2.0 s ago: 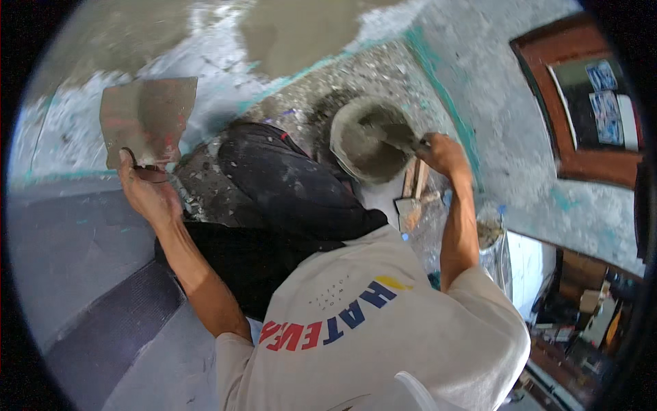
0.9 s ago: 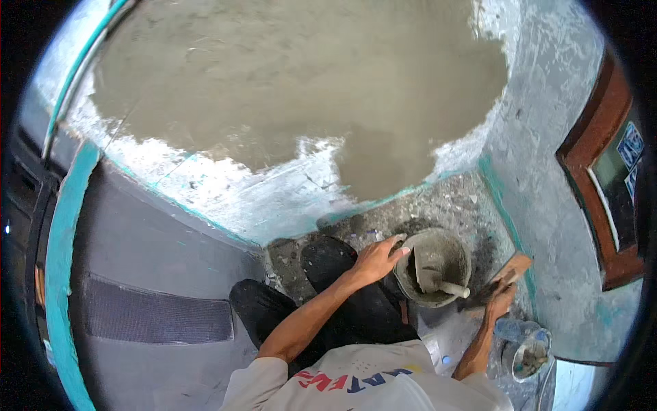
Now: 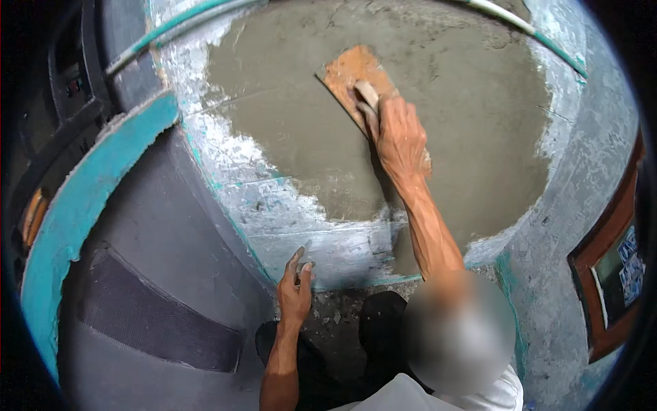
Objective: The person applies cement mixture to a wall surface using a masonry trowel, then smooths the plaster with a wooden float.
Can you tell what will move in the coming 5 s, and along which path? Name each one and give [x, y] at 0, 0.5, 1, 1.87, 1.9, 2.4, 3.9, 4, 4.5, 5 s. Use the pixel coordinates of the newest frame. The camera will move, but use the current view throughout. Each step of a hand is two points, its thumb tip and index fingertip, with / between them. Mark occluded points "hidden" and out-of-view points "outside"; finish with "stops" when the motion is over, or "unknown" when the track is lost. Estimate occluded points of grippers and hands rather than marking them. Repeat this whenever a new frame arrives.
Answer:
wooden plastering float: [374, 106] [425, 162] [376, 161] [429, 182] [435, 179] [400, 110] [338, 100] [332, 142] [436, 156] [445, 187]
left hand: [307, 266]/[302, 250] [323, 273]/[318, 256] [341, 278]/[337, 261] [336, 281]/[332, 266] [336, 281]/[331, 266] [345, 286]/[343, 267] [346, 292]/[342, 272] stops
right hand: [371, 114]/[384, 104] [421, 163]/[431, 162] [382, 170]/[392, 164] [419, 183]/[429, 181] [426, 179]/[436, 178] [401, 104]/[415, 111] [339, 114]/[350, 109] [336, 153]/[338, 144] [433, 150]/[443, 156] [444, 180]/[452, 184]

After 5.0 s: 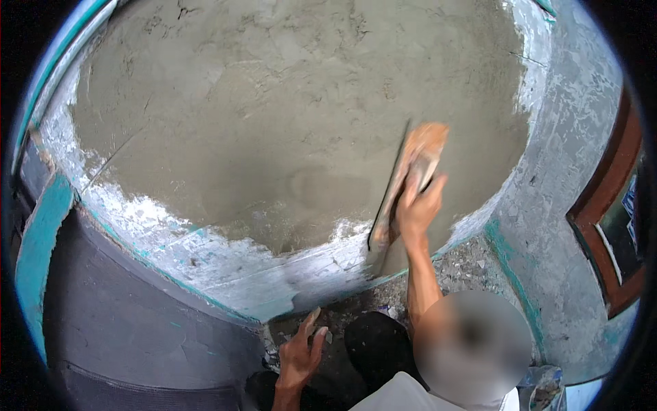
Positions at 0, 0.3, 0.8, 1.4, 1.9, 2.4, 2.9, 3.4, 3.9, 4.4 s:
wooden plastering float: [412, 180] [378, 93] [414, 87] [381, 66] [445, 142] [341, 199] [333, 195] [273, 163] [208, 152] [285, 174]
left hand: [325, 330]/[314, 310] [326, 330]/[316, 310] [325, 331]/[314, 311] [323, 330]/[313, 310] [330, 331]/[318, 309] [327, 337]/[317, 315] [333, 333]/[323, 311] [340, 329]/[330, 306] [338, 329]/[326, 306] [330, 339]/[317, 314]
right hand: [409, 170]/[419, 172] [384, 102]/[400, 103] [420, 92]/[432, 99] [384, 66]/[404, 70] [454, 127]/[463, 134] [343, 207]/[337, 196] [337, 202]/[331, 193] [289, 188]/[279, 173] [186, 170]/[179, 156] [299, 187]/[294, 176]

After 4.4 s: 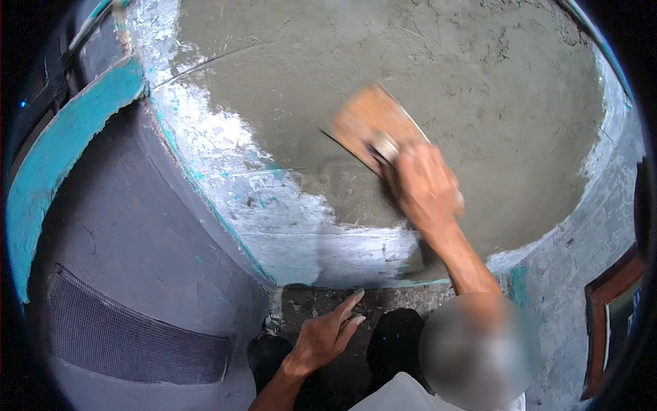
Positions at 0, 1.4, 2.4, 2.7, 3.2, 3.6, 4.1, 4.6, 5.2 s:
wooden plastering float: [388, 148] [504, 215] [533, 176] [564, 127] [534, 104] [556, 186] [548, 148] [554, 137] [514, 235]
left hand: [361, 322]/[355, 294] [352, 317]/[348, 293] [339, 296]/[330, 270] [342, 300]/[335, 275] [346, 304]/[335, 279] [344, 306]/[335, 279] [350, 303]/[342, 279] [350, 306]/[343, 282] [348, 307]/[346, 283]
right hand: [396, 165]/[397, 152] [515, 210]/[516, 213] [539, 172]/[544, 177] [586, 103]/[589, 109] [546, 89]/[554, 101] [572, 173]/[571, 178] [561, 129]/[566, 139] [563, 126]/[569, 134] [536, 226]/[538, 232]

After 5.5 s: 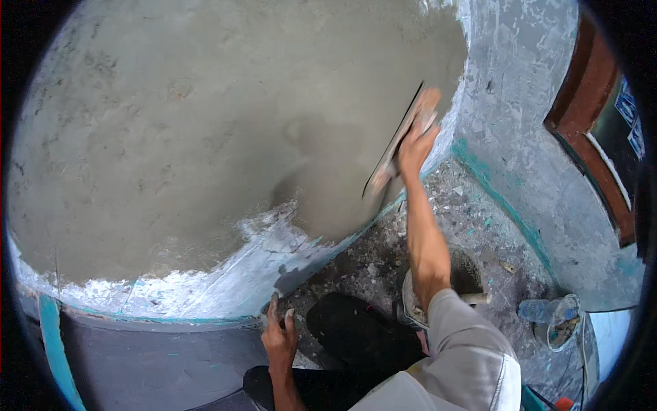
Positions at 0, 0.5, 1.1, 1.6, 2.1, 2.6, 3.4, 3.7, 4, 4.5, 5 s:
wooden plastering float: [404, 139] [385, 194] [327, 207] [212, 206] [133, 244] [48, 232] [68, 249] [215, 215] [270, 213] [59, 244] [155, 225]
left hand: [291, 314]/[274, 299] [293, 314]/[278, 297] [266, 332]/[245, 316] [207, 360]/[184, 357] [212, 351]/[189, 344] [220, 348]/[223, 337] [218, 347]/[196, 340] [217, 354]/[194, 346] [217, 350]/[194, 342] [218, 346]/[193, 340] [223, 347]/[199, 340]
right hand: [419, 119]/[431, 118] [408, 174]/[415, 178] [357, 186]/[364, 191] [222, 221]/[226, 201] [143, 247]/[139, 245] [52, 233]/[44, 229] [58, 253]/[50, 249] [231, 222]/[225, 217] [280, 223]/[278, 212] [38, 247]/[32, 241] [159, 220]/[150, 221]

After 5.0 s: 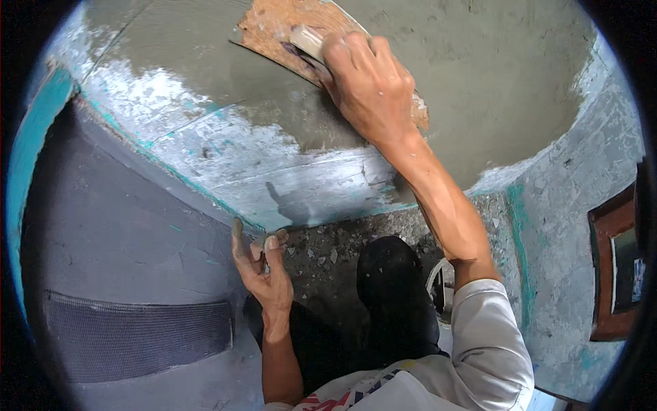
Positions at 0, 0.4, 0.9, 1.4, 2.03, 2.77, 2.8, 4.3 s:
wooden plastering float: [326, 62] [432, 159] [520, 255] [538, 306] [545, 319] [518, 358] [507, 365] [461, 373]
left hand: [271, 241]/[238, 221] [272, 240]/[239, 219] [362, 167]/[352, 121] [249, 157]/[205, 150] [362, 100]/[327, 45] [327, 173]/[311, 143] [328, 176]/[314, 146] [446, 287]/[440, 287]
right hand: [332, 60]/[330, 53] [429, 167]/[437, 155] [516, 249]/[524, 242] [540, 300]/[542, 297] [553, 307]/[557, 303] [537, 339]/[539, 339] [530, 340]/[534, 341] [466, 312]/[469, 307]

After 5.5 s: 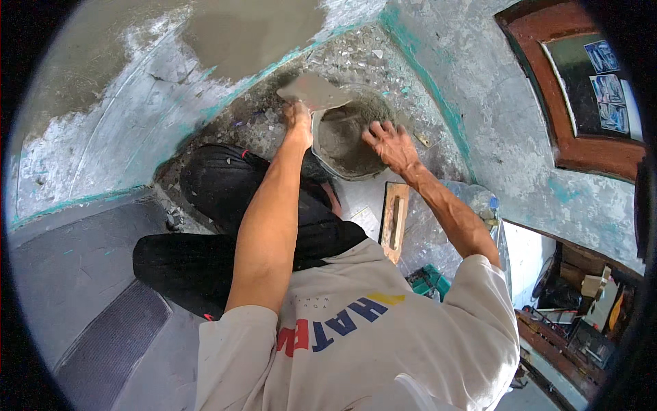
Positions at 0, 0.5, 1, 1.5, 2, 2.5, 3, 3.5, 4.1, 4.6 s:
flat cement-coated red plastic spreader: [313, 94] [335, 95] [325, 94] [311, 92] [301, 74] [329, 74] [262, 44] [199, 48] hidden hidden
masonry trowel with wooden handle: [368, 137] [353, 163] [347, 154] [357, 157] [395, 129] [379, 111] [343, 133] stops
left hand: [296, 97]/[299, 101] [314, 97]/[312, 101] [303, 100]/[306, 102] [290, 100]/[290, 100] [280, 79]/[283, 82] [296, 72]/[297, 75] [232, 78]/[243, 82] [191, 88]/[210, 79] [142, 134]/[139, 112] [153, 160]/[142, 153]
right hand: [382, 145]/[370, 134] [362, 176]/[362, 167] [350, 165]/[349, 150] [376, 181]/[371, 170] [393, 172]/[400, 152] [375, 153]/[391, 132] [351, 149]/[358, 117] [277, 36]/[259, 35] unknown

